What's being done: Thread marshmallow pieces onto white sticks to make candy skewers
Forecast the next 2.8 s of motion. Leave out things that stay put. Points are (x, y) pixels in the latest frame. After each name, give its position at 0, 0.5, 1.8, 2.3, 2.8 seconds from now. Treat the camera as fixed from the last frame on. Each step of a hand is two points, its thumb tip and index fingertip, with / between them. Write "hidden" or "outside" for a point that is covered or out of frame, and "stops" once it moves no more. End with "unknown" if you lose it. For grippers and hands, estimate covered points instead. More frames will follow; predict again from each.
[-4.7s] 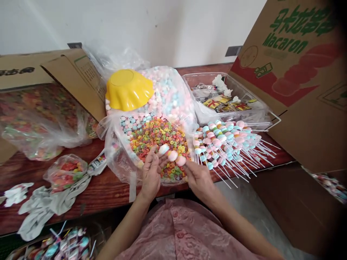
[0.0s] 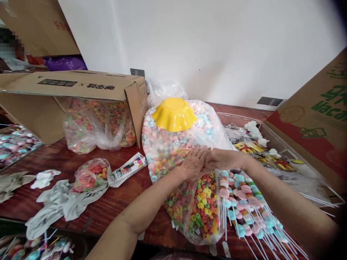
large clear bag of colorful rings and marshmallows: (187, 168) (188, 167) hidden hidden (183, 157)
right hand: (211, 166)/(212, 172) (208, 150)/(204, 150) (151, 175)/(146, 177) (89, 189)/(83, 172) unknown

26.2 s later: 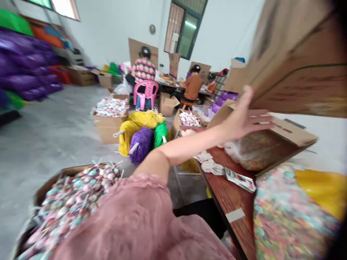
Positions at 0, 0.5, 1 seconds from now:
Macaron printed cardboard box: (296, 61) (180, 92) (156, 162)
left hand: (262, 110)/(263, 142) (80, 182)/(113, 163) (75, 175)/(73, 183)

